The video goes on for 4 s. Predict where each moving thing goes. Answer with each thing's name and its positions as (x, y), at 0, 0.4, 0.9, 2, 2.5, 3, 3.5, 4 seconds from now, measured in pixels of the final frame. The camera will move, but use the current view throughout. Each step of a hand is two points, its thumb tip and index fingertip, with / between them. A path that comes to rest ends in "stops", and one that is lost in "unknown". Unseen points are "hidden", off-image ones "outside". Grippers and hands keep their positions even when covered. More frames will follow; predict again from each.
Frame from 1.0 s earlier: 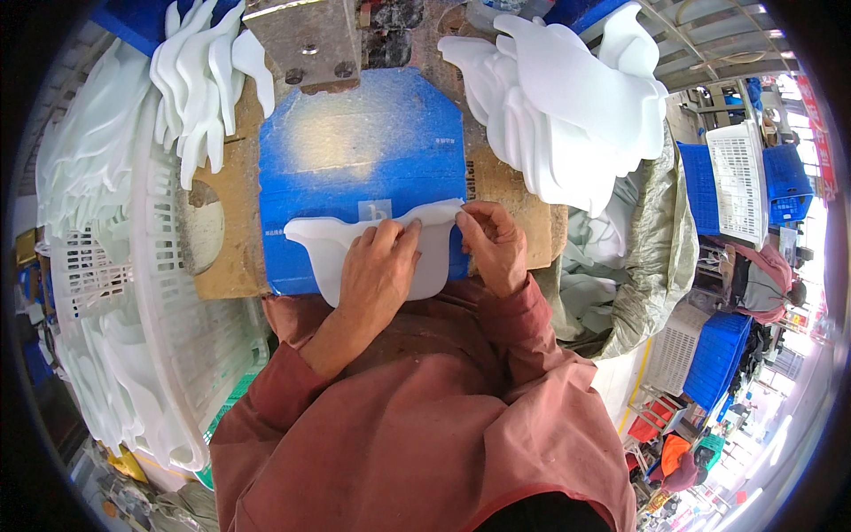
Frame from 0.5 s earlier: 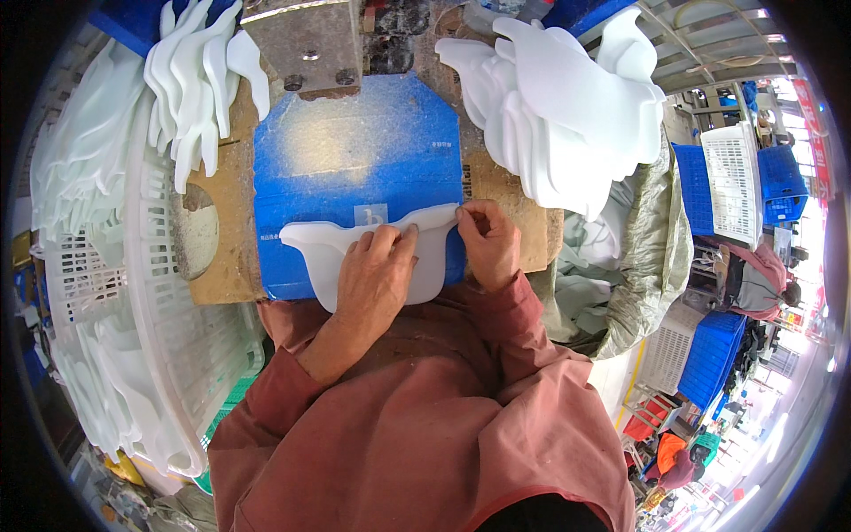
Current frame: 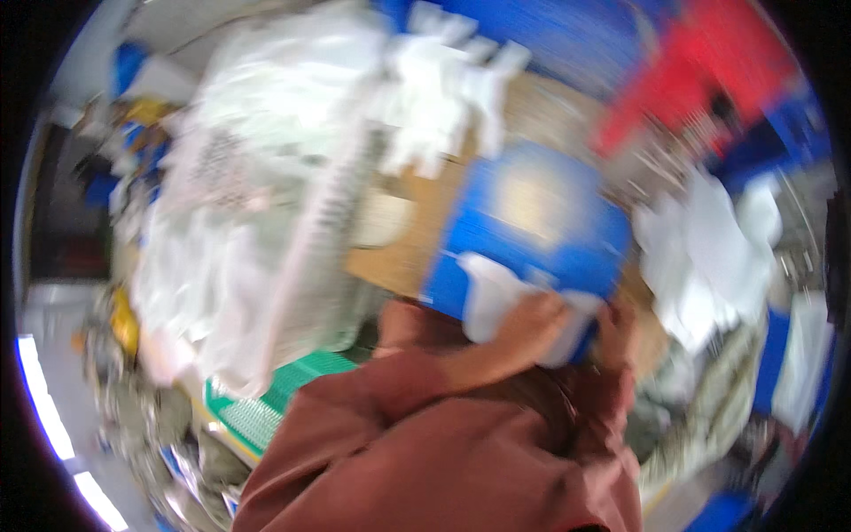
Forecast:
wide white foam panel with edge strip: (519, 309) (542, 299) (553, 301) (230, 294) (242, 300) stops
wide white foam panel: (725, 246) (725, 246) (725, 246) (725, 246) (725, 246) (710, 242) (733, 244) (620, 353)
left hand: (559, 324)/(566, 312) (563, 305)/(576, 282) (562, 304)/(572, 275) (201, 328)/(198, 309) (192, 312)/(183, 287) (395, 367)/(406, 333) (513, 394)/(520, 370) (513, 369)/(539, 324)
right hand: (602, 308)/(608, 306) (628, 289)/(622, 285) (608, 306)/(612, 281) (563, 307)/(557, 281) (709, 319)/(732, 308) (692, 268)/(714, 246) (733, 236)/(740, 220) (647, 363)/(653, 357)

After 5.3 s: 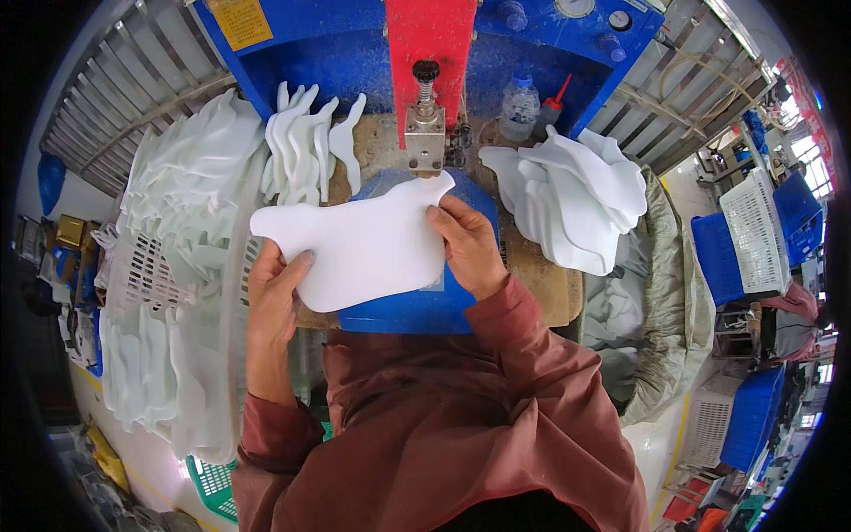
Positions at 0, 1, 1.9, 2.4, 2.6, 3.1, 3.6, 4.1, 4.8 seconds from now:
wide white foam panel: (364, 249) (408, 206) (484, 242) (491, 255) (462, 276) (429, 296) stops
narrow curved white foam strip: (343, 140) (343, 140) (343, 140) (343, 140) (343, 140) (343, 140) (352, 129) (370, 165) (413, 338)
left hand: (308, 255)/(305, 225) (349, 201)/(351, 179) (426, 232)/(426, 204) (432, 243)/(432, 227) (388, 247)/(390, 231) (375, 174)/(366, 159) (373, 154)/(376, 150) (372, 198)/(374, 186) (417, 346)/(421, 335)
right hand: (433, 207)/(418, 197) (481, 175)/(470, 163) (557, 231)/(553, 217) (561, 248)/(556, 235) (533, 269)/(529, 254) (507, 297)/(508, 286) (511, 292)/(510, 278) (500, 288)/(495, 273) (447, 349)/(440, 311)

